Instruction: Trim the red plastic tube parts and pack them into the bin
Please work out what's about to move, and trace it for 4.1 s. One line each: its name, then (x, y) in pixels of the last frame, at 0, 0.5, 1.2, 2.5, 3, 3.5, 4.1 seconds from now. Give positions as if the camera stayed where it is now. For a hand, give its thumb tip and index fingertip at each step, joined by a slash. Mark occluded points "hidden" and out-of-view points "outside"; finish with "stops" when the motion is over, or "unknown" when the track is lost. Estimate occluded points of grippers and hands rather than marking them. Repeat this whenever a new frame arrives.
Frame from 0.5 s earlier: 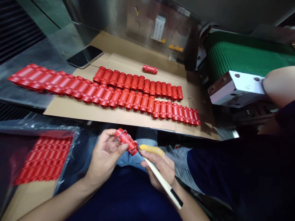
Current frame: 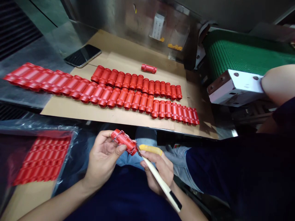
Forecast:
red plastic tube part: (124, 142) (126, 140) (127, 141) (130, 152) (130, 150) (128, 145) (130, 147)
cream utility knife: (160, 180) (157, 185) (160, 170) (155, 188) (154, 192) (168, 172) (156, 179)
left hand: (125, 144)/(118, 135) (127, 140)/(121, 132) (127, 143)/(123, 131) (133, 143)/(142, 142) (133, 142)/(141, 142) (129, 136)/(134, 133) (133, 149)/(131, 145)
right hand: (144, 163)/(141, 153) (141, 161)/(136, 155) (157, 171)/(149, 170) (130, 181)/(122, 171) (130, 176)/(124, 173) (145, 167)/(143, 159) (140, 161)/(136, 151)

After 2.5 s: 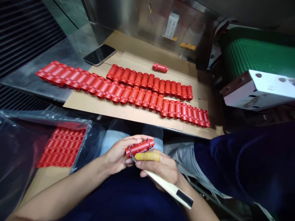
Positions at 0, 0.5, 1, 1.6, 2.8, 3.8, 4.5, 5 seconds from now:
red plastic tube part: (140, 148) (140, 146) (138, 141) (140, 143) (141, 145) (139, 148) (137, 143) (138, 146)
cream utility knife: (165, 185) (164, 189) (178, 171) (166, 177) (170, 177) (171, 145) (166, 182) (164, 182)
left hand: (143, 139)/(151, 140) (143, 139)/(150, 139) (139, 133)/(143, 130) (143, 145)/(141, 141) (141, 143)/(138, 136) (134, 137)/(146, 137) (139, 134)/(144, 131) (142, 136)/(149, 136)
right hand: (140, 175)/(135, 164) (140, 170)/(135, 166) (155, 163)/(153, 155) (150, 157)/(147, 147) (151, 157)/(148, 148) (150, 144)/(150, 150) (143, 166)/(139, 160) (140, 167)/(136, 160)

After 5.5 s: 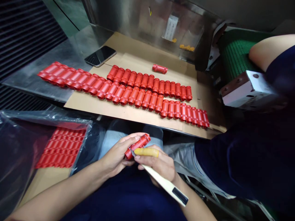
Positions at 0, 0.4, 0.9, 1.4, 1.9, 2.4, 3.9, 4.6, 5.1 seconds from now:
red plastic tube part: (137, 146) (138, 143) (139, 142) (135, 135) (134, 139) (132, 139) (134, 138) (135, 141) (133, 139)
cream utility knife: (162, 182) (160, 187) (169, 188) (173, 176) (169, 177) (170, 177) (176, 149) (177, 157) (180, 160)
left hand: (142, 135)/(147, 136) (141, 134)/(145, 134) (143, 132)/(146, 133) (138, 136)/(134, 121) (139, 143)/(133, 129) (137, 144)/(130, 131) (137, 140)/(133, 129) (137, 144)/(134, 131) (135, 142)/(132, 130)
right hand: (140, 164)/(136, 159) (138, 165)/(132, 160) (137, 183)/(133, 179) (154, 155)/(152, 147) (151, 156)/(148, 148) (152, 156)/(149, 150) (161, 146)/(157, 142) (154, 149)/(150, 146) (156, 152)/(153, 148)

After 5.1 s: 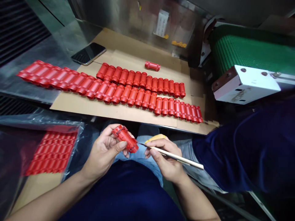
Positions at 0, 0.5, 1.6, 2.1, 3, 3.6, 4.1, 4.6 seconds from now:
cream utility knife: (173, 156) (171, 158) (165, 146) (169, 165) (162, 180) (159, 182) (170, 167) (170, 170)
left hand: (127, 142)/(125, 129) (128, 142)/(125, 129) (127, 135)/(133, 123) (129, 143)/(128, 124) (130, 149)/(123, 136) (132, 148)/(124, 136) (129, 144)/(124, 132) (129, 147)/(123, 133)
right hand: (149, 150)/(146, 146) (148, 150)/(145, 146) (148, 149)/(144, 147) (146, 152)/(144, 146) (144, 156)/(141, 148) (142, 155)/(137, 147) (148, 153)/(145, 147) (146, 154)/(144, 148)

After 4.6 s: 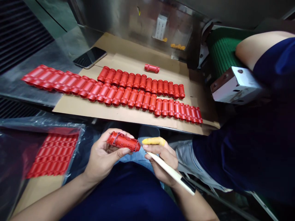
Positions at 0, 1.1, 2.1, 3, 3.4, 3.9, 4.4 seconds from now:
cream utility knife: (170, 170) (168, 171) (158, 189) (168, 172) (171, 168) (171, 170) (163, 188)
left hand: (129, 148)/(124, 135) (131, 145)/(127, 129) (131, 150)/(125, 135) (130, 149)/(127, 131) (131, 151)/(128, 131) (131, 150)/(128, 132) (129, 145)/(130, 129)
right hand: (146, 154)/(144, 149) (147, 156)/(143, 150) (142, 158)/(137, 150) (145, 159)/(141, 154) (147, 159)/(143, 151) (147, 160)/(142, 153) (143, 159)/(136, 152)

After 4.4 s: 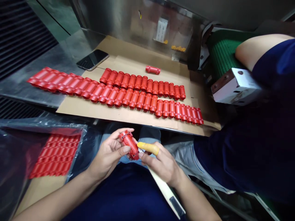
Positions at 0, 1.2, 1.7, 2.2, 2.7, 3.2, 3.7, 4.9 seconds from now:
red plastic tube part: (130, 145) (92, 61) (96, 67) (99, 72) stops
red plastic tube part: (153, 71) (153, 71) (153, 71) (146, 96) (134, 138) (133, 139) (132, 138) (129, 136)
cream utility knife: (165, 188) (184, 155) (190, 153) (198, 152) (164, 140) (159, 142) (164, 149) (165, 172)
left hand: (130, 146)/(132, 130) (105, 64)/(98, 60) (131, 63)/(129, 55) unknown
right hand: (144, 159)/(137, 153) (173, 145)/(168, 144) unknown

